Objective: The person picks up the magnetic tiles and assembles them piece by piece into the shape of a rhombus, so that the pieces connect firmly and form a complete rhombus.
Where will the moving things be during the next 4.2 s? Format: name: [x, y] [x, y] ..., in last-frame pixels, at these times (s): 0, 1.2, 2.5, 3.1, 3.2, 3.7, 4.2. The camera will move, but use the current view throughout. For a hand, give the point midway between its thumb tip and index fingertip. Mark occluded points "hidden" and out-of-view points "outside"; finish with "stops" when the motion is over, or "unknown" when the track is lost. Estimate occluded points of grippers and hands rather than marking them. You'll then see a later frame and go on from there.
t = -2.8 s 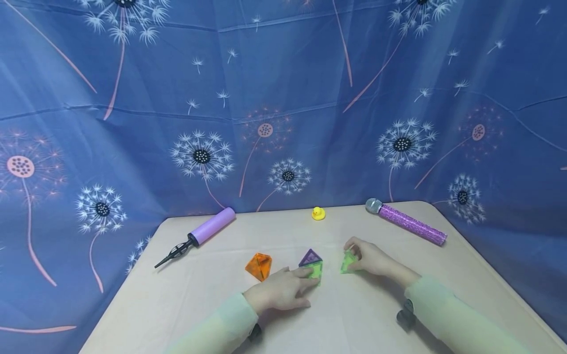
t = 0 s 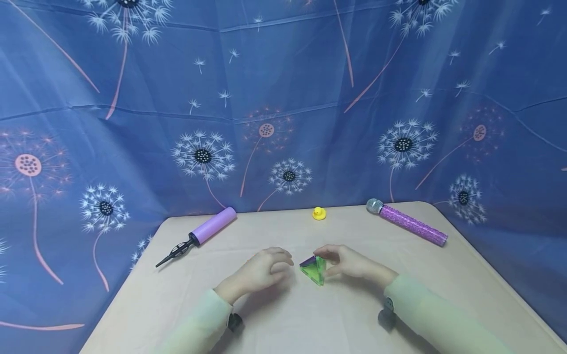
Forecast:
orange magnetic tile pyramid: hidden [263, 265] [292, 261] [293, 261] [293, 261] stops
purple and green magnetic tile assembly: [311, 267] [318, 263] [310, 260] [310, 259] stops
green triangular magnetic tile: [320, 269] [322, 265] [312, 262] stops
left hand: [293, 272] [268, 269] [295, 263] [296, 263] [297, 262] [297, 262] [300, 259]
right hand: [324, 267] [329, 268] [321, 262] [320, 260] [320, 259] [318, 257] [320, 252]

